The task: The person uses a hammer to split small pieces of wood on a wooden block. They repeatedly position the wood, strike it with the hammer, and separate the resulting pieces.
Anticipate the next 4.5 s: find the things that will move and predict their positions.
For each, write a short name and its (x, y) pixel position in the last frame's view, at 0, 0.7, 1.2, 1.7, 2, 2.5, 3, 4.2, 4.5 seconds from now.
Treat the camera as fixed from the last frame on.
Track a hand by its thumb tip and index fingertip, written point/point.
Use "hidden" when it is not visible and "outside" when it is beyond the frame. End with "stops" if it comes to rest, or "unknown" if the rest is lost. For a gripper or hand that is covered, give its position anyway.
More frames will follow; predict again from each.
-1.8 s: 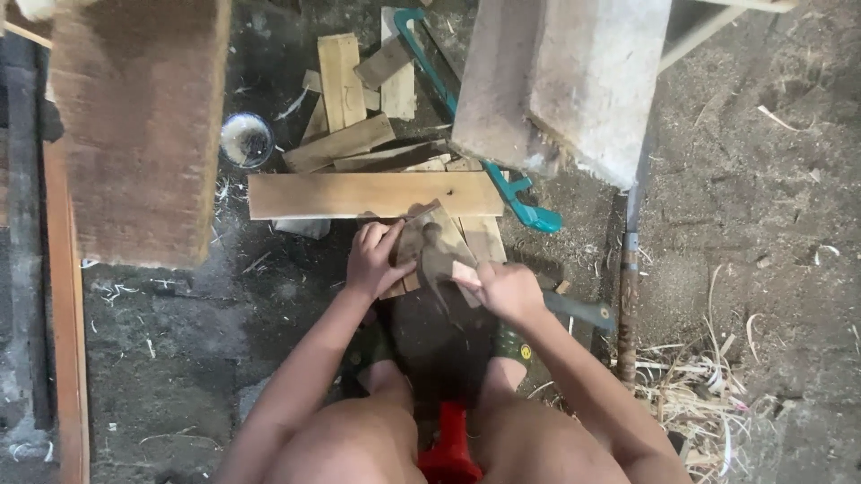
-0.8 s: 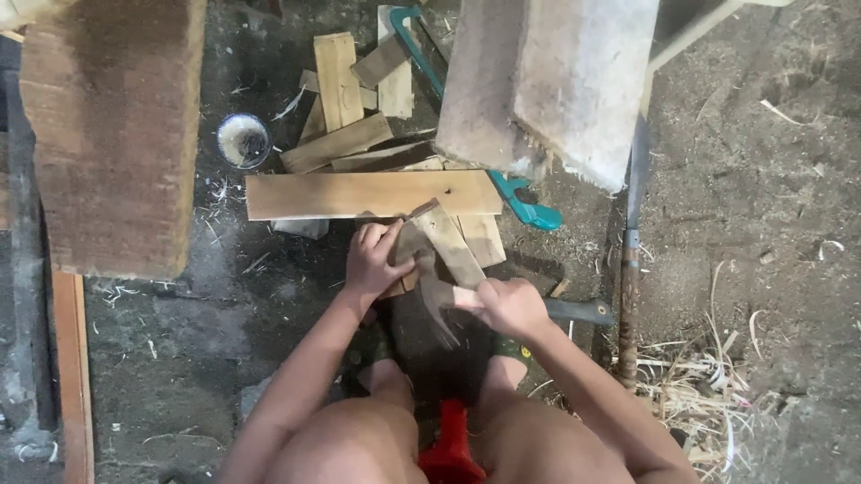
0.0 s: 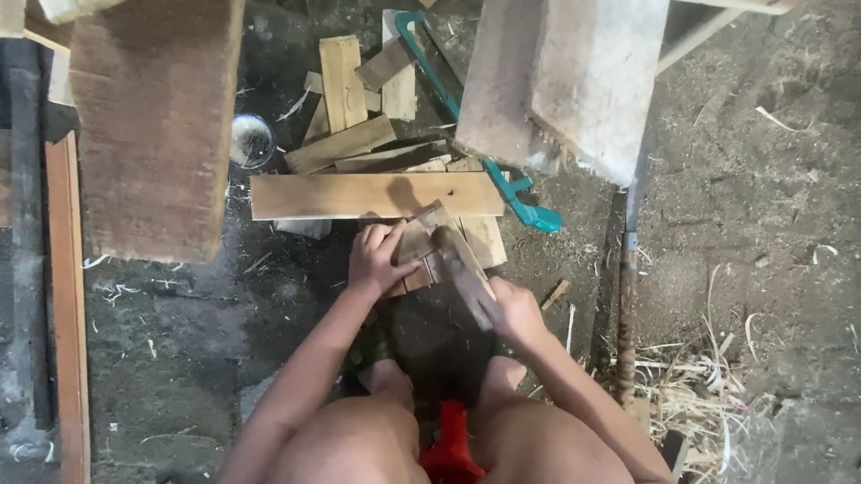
claw hammer: (484, 292) (478, 279) (493, 282) (476, 288) (489, 287) (494, 285) (491, 285) (500, 300) (488, 288)
right hand: (481, 300)/(492, 298) (473, 279)/(479, 293) (490, 281)/(497, 302) (479, 298)/(486, 296) (479, 289)/(485, 291) (479, 286)/(488, 289) (489, 300)/(498, 294) (492, 309)/(502, 301) (486, 287)/(489, 286)

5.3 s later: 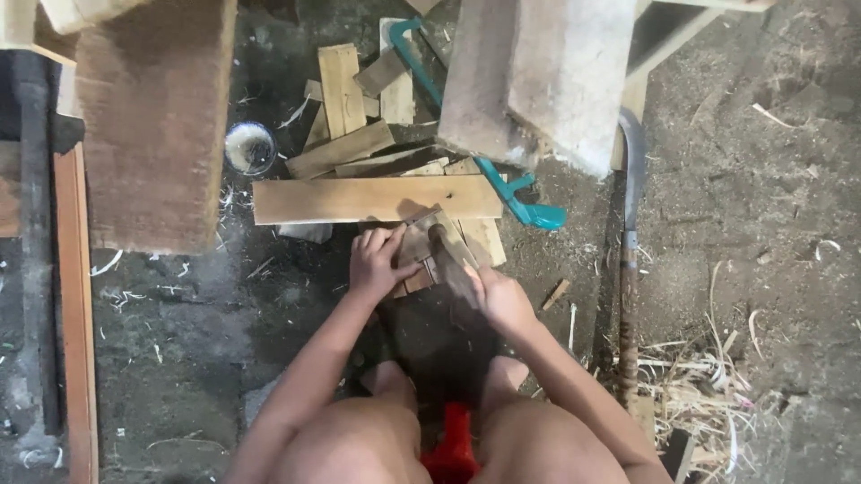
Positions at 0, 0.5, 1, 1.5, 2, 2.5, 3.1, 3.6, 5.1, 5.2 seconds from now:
claw hammer: (472, 278) (473, 289) (471, 278) (487, 281) (527, 282) (478, 277) (483, 277) (485, 288) (478, 281) (483, 276)
right hand: (473, 279)/(482, 286) (477, 292)/(481, 289) (476, 281)/(482, 288) (489, 283)/(485, 286) (520, 288)/(516, 294) (478, 274)/(487, 283) (495, 291)/(489, 274) (487, 298)/(490, 285) (484, 280)/(483, 282) (490, 282)/(488, 276)

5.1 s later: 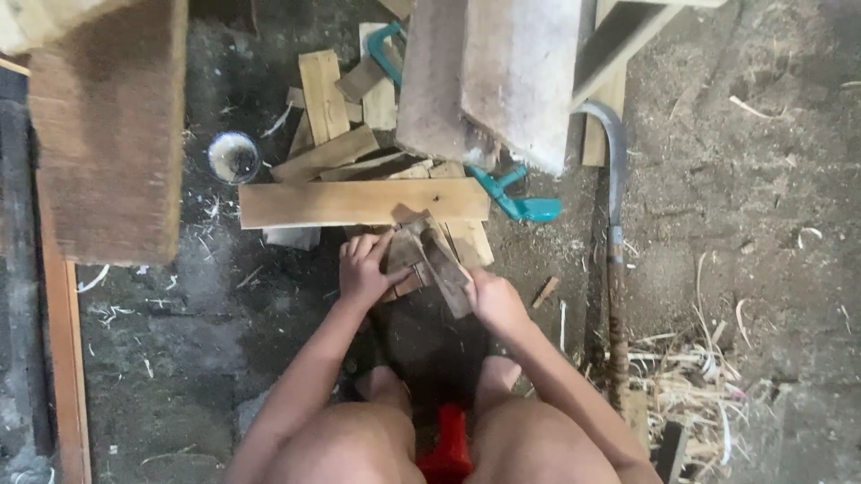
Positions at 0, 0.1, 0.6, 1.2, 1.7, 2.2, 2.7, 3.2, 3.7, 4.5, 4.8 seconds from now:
claw hammer: (465, 282) (470, 277) (483, 273) (494, 278) (518, 268) (515, 274) (526, 285) (537, 286) (536, 291) stops
L-shaped pair of joined wood pieces: (417, 247) (417, 249) (422, 250) (423, 250) (416, 252) (383, 254) (385, 245) (393, 265) (400, 267) (403, 260) (417, 259)
left hand: (409, 271)/(392, 234) (410, 274)/(393, 235) (410, 273)/(394, 235) (414, 272)/(393, 233) (401, 276)/(386, 238) (369, 280)/(345, 245) (384, 277)/(344, 246) (385, 264)/(365, 251) (384, 262)/(382, 240) (383, 251)/(384, 241) (406, 261)/(394, 216)
right hand: (472, 281)/(471, 284) (477, 283)/(476, 277) (480, 284)/(484, 273) (493, 283)/(494, 280) (515, 269)/(509, 297) (521, 281)/(515, 303) (527, 296)/(529, 300) (534, 293)/(532, 299) (532, 295)/(537, 307) stops

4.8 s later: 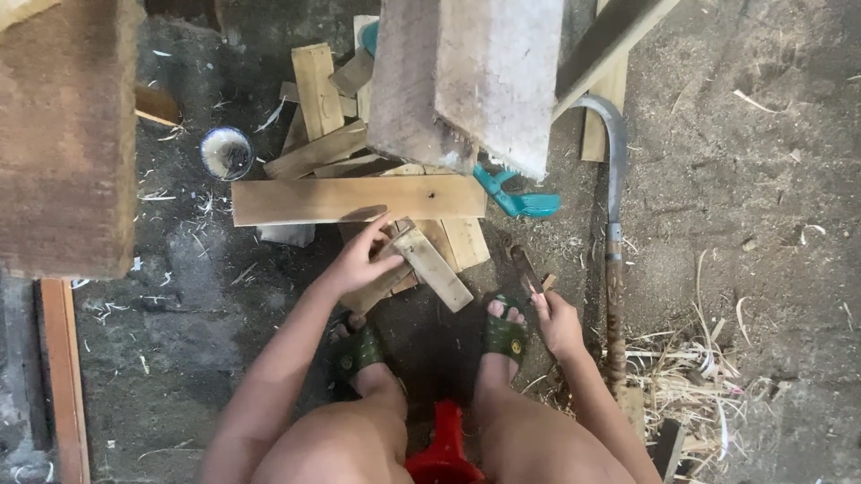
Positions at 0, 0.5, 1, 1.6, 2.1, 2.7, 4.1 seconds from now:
claw hammer: (537, 296) (536, 296) (535, 295) (544, 285) (542, 284) (542, 286) (554, 301)
left hand: (401, 262)/(389, 215) (415, 249)/(396, 234) (417, 251)/(393, 236) (401, 244)/(392, 241) (395, 240)/(386, 228) (387, 232)/(387, 220) (377, 232)/(378, 223)
right hand: (534, 298)/(535, 308) (533, 298)/(536, 309) (532, 299)/(534, 307) (538, 292)/(550, 295) (536, 293)/(552, 290) (534, 294)/(554, 285) (471, 266)/(476, 243)

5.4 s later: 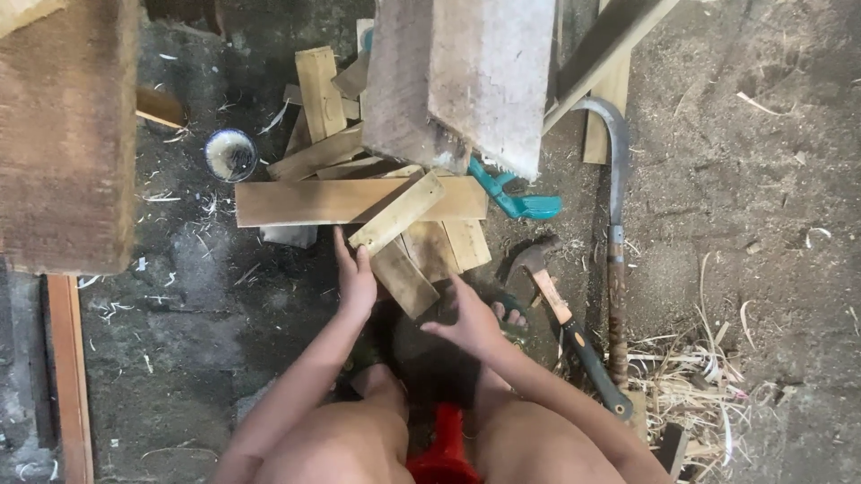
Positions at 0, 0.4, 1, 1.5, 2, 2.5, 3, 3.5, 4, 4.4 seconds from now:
L-shaped pair of joined wood pieces: (389, 235) (392, 234) (392, 236) (390, 237) (389, 231) (401, 217) stops
short brown wooden slat: (321, 155) (321, 155) (321, 155) (321, 155) (321, 155) (321, 155) (347, 143) (347, 144) (432, 216) (458, 226)
left hand: (362, 247)/(338, 227) (364, 246)/(358, 227) (363, 245)/(358, 225) (360, 244)/(358, 223) (363, 236)/(351, 217) (312, 156)/(295, 135) (320, 160)/(314, 151) (362, 183)/(357, 177) (383, 232)/(386, 221) (410, 241)/(414, 239)
right hand: (425, 330)/(453, 275) (419, 323)/(439, 274) (419, 322)/(433, 272) (422, 320)/(434, 269) (424, 324)/(437, 272) (465, 297)/(476, 259) (477, 288)/(484, 252) (491, 229)/(492, 217) (484, 245)/(479, 248) (498, 246)/(496, 256)

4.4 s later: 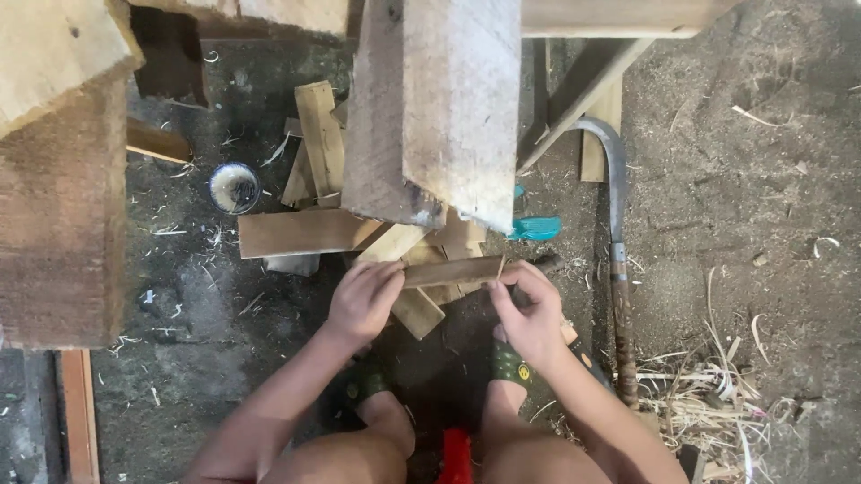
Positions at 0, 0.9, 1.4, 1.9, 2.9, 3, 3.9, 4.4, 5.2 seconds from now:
claw hammer: (568, 333) (568, 333) (550, 307) (550, 315) (516, 297) (506, 298) (496, 274) (483, 282) (522, 287)
short brown wooden slat: (443, 273) (424, 262) (428, 284) (424, 286) (420, 310) (420, 310) (421, 309) (420, 309) (419, 290)
left hand: (402, 277)/(405, 275) (401, 296)/(396, 279) (392, 300)/(402, 274) (417, 304)/(402, 264) (422, 301)/(425, 302) (422, 299)/(425, 300) (424, 303)/(424, 303) (425, 303)/(426, 306) (422, 301)/(411, 293)
right hand: (490, 281)/(488, 291) (518, 294)/(537, 297) (532, 316)/(550, 309) (544, 322)/(554, 319) (507, 309)/(511, 328) (498, 312)/(505, 329) (488, 287)/(489, 301) (481, 290)/(488, 297) (518, 294)/(509, 300)

